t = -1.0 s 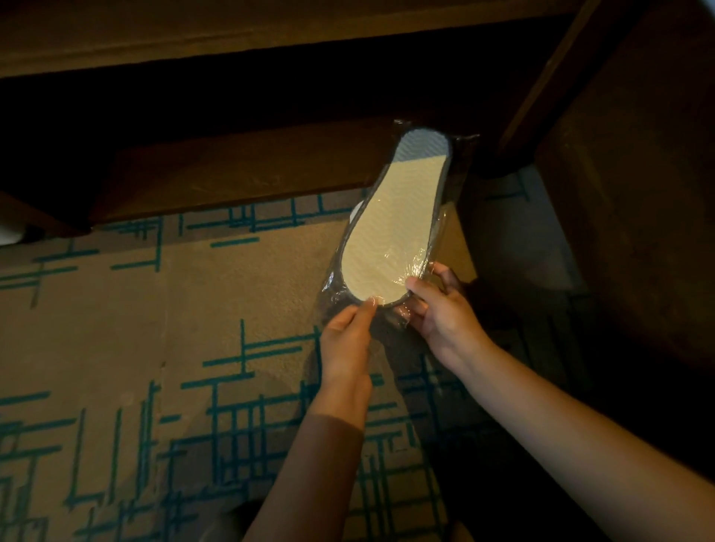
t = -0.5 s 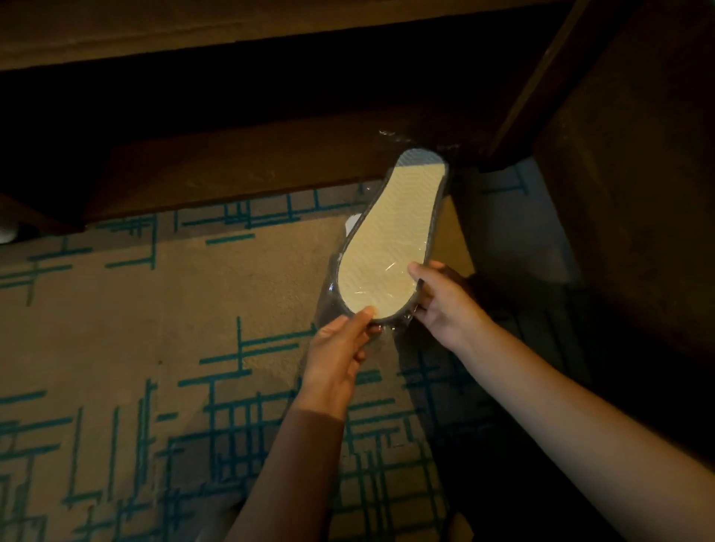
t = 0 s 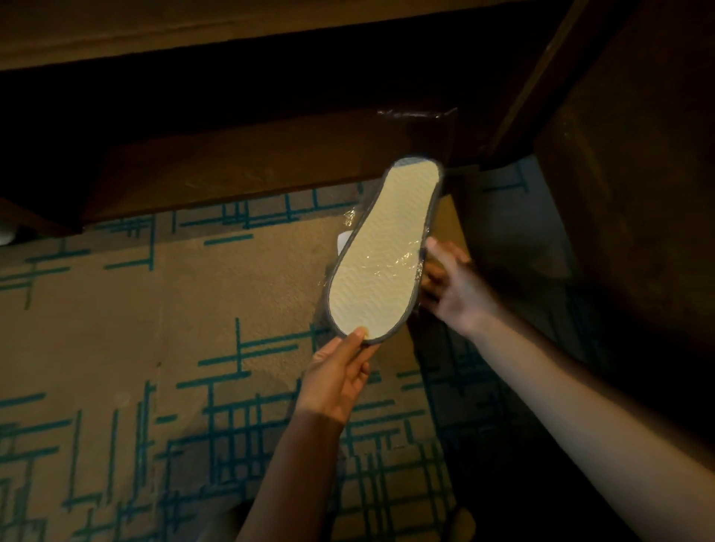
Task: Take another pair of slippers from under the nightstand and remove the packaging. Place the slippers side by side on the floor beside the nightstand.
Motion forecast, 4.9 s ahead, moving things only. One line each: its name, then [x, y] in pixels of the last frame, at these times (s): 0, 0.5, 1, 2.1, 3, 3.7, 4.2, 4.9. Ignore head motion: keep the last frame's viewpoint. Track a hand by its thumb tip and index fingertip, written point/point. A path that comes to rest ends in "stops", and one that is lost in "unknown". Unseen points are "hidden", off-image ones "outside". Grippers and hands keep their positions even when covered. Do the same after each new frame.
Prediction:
clear plastic wrapper: [397, 207] [443, 188] [412, 246] [397, 254] stops
white slipper with gray trim: [385, 255] [392, 312] [401, 352] [419, 352] [446, 337] [441, 346] [464, 348] [437, 429]
white slipper with gray trim: hidden hidden hidden hidden hidden [495, 387] [545, 423] [499, 377]
left hand: [364, 334]/[368, 326] [358, 393]/[360, 393] [325, 290]/[336, 313] [380, 380]/[363, 347] [439, 433]/[423, 336] [378, 344]/[401, 313] [409, 421]/[426, 365] [404, 368]/[409, 349]
right hand: [423, 249]/[422, 244] [436, 225]/[442, 220] [426, 279]/[419, 270] [424, 384]/[445, 332] [457, 363]/[463, 345] [509, 402]/[518, 390] [563, 441]/[573, 424] [484, 394]/[488, 380]

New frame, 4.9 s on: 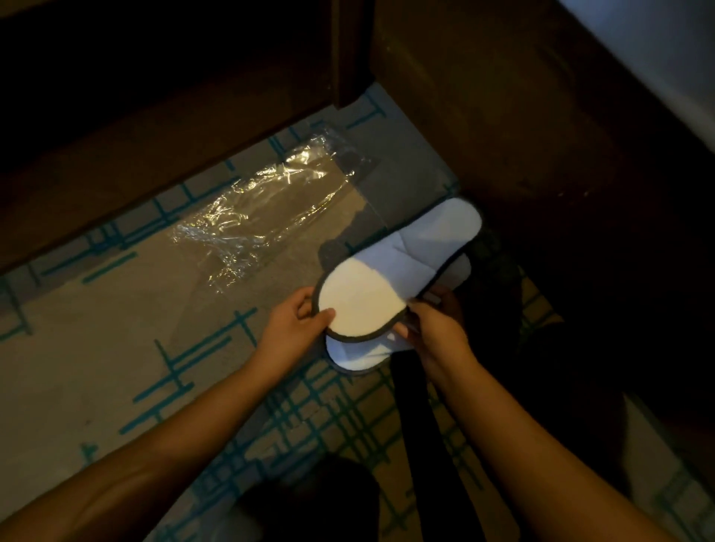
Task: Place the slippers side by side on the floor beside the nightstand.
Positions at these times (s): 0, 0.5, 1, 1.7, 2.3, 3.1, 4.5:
white slipper with gray trim: [378, 344] [394, 316] [393, 312] [395, 314] [400, 293] [399, 285] [406, 261]
white slipper with gray trim: [397, 270] [385, 261] [370, 247] [367, 240] [372, 218] stops
left hand: [331, 308]/[331, 290] [309, 285]/[305, 269] [300, 279]/[294, 263] [360, 337]/[354, 283] [358, 355]/[357, 286] [352, 341]/[342, 265] [332, 301]/[313, 289]
right hand: [404, 297]/[401, 284] [399, 348]/[404, 292] [421, 378]/[416, 321] [394, 329]/[403, 298] [386, 329]/[396, 266] [364, 329]/[385, 261] [396, 275]/[413, 266]

